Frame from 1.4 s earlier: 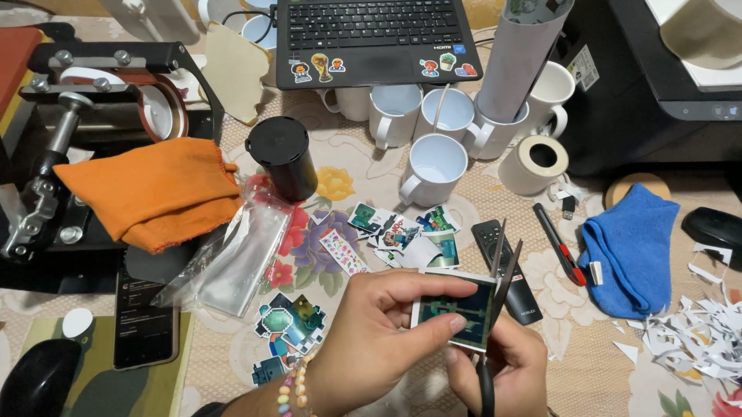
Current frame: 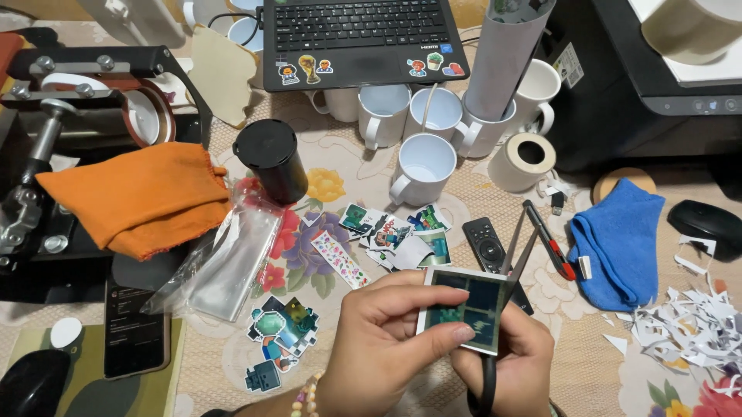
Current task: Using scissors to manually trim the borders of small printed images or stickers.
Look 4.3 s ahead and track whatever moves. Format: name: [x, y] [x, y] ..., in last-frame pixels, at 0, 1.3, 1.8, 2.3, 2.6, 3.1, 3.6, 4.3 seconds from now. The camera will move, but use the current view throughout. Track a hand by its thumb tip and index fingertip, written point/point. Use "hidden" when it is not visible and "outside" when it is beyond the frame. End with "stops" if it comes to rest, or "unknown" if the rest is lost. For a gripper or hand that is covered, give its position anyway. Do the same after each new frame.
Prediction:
black-handled scissors: [500, 313] [500, 329] [489, 347] [475, 363] [482, 347] [475, 335] [478, 331] [478, 329]
dark green square printed sticker: [463, 309] [451, 318] [433, 330] [423, 337] [442, 314] [434, 298] stops
left hand: [466, 330]/[465, 296] [450, 334]/[457, 301] [430, 345]/[449, 320] [416, 357]/[441, 335] [439, 334]/[457, 319] [447, 316]/[461, 292] [461, 315]/[458, 289] [467, 317]/[463, 285]
right hand: [452, 332]/[458, 302] [468, 359]/[486, 366] [460, 383]/[488, 395] [456, 401]/[485, 413] [448, 391]/[478, 401] [437, 369]/[463, 380] [437, 361]/[468, 375] [433, 359]/[463, 368]

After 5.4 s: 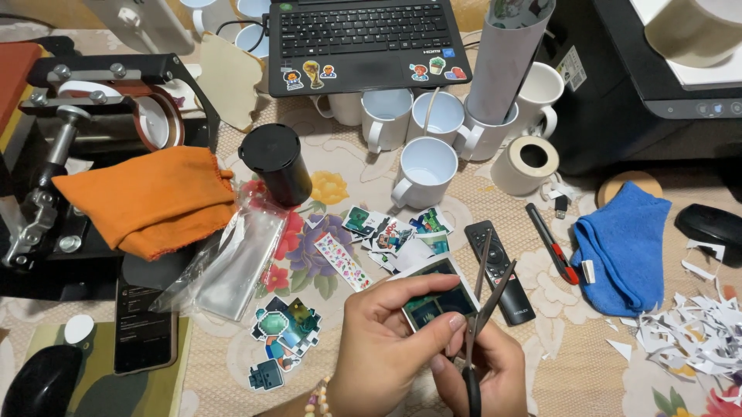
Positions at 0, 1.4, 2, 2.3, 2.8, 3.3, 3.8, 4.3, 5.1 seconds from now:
black-handled scissors: [475, 324] [465, 336] [464, 336] [469, 331] [468, 327] [466, 325] [465, 327] [469, 324] [472, 321]
left hand: [462, 317]/[458, 281] [447, 318]/[460, 297] [444, 318]/[459, 297] [449, 304]/[455, 289] [445, 298]/[451, 277] [443, 298]/[451, 278] [443, 298]/[450, 279] [445, 306]/[452, 285] [448, 309]/[455, 290]
right hand: [430, 354]/[458, 360] [431, 369]/[455, 376] [430, 366]/[455, 381] [432, 362]/[458, 375] [431, 355]/[456, 362] [431, 353]/[456, 366] [430, 354]/[456, 368] [432, 349]/[455, 364] [435, 345]/[453, 357]

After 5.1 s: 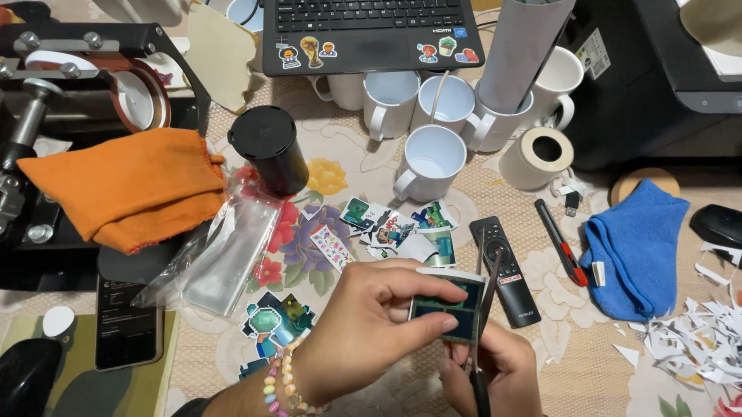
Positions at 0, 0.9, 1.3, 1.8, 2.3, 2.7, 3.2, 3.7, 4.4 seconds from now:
black-handled scissors: [478, 327] [482, 328] [484, 330] [487, 329] [498, 320] [507, 323] [503, 332] [497, 344] [484, 366]
dark green square printed sticker: [448, 306] [452, 310] [456, 314] [456, 315] [472, 308] [478, 314] [473, 313] [456, 322] [438, 331]
left hand: [455, 317]/[464, 297] [457, 325]/[468, 301] [462, 330]/[473, 305] [462, 333]/[473, 305] [475, 327]/[480, 307] [478, 333]/[478, 305] [469, 329]/[472, 304] [451, 335]/[463, 315] [436, 347]/[457, 333]
right hand: [437, 351]/[456, 365] [447, 353]/[443, 338] [448, 352]/[446, 315] [451, 353]/[449, 313] [460, 339]/[460, 307] [468, 335]/[468, 309] [466, 350]/[470, 319] [465, 371]/[486, 383] [468, 406]/[492, 415]

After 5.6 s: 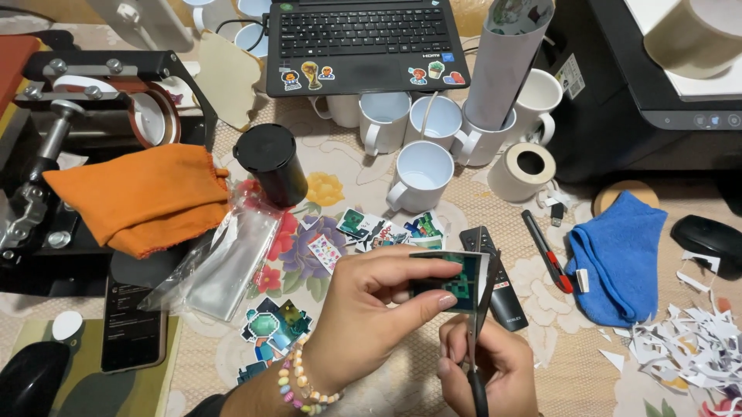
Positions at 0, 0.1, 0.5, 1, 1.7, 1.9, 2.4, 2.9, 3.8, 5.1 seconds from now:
black-handled scissors: [474, 332] [474, 332] [471, 331] [475, 327] [476, 326] [482, 326] [484, 323] [488, 322] [491, 321] [498, 319]
dark green square printed sticker: [446, 281] [446, 281] [444, 281] [447, 285] [448, 287] [453, 293] [454, 293] [456, 298] [459, 302] [467, 310]
left hand: [452, 297]/[456, 270] [452, 297]/[455, 270] [449, 296]/[454, 270] [451, 301]/[458, 274] [453, 302]/[461, 275] [456, 305]/[464, 278] [458, 308]/[466, 281] [462, 314]/[471, 285] [464, 318]/[475, 289] [469, 326]/[478, 297]
right hand: [436, 355]/[459, 364] [436, 354]/[460, 365] [434, 355]/[457, 366] [436, 354]/[458, 365] [440, 351]/[461, 362] [444, 351]/[462, 359] [447, 347]/[463, 355] [451, 344]/[460, 345] [458, 343]/[454, 322] [460, 339]/[458, 306]

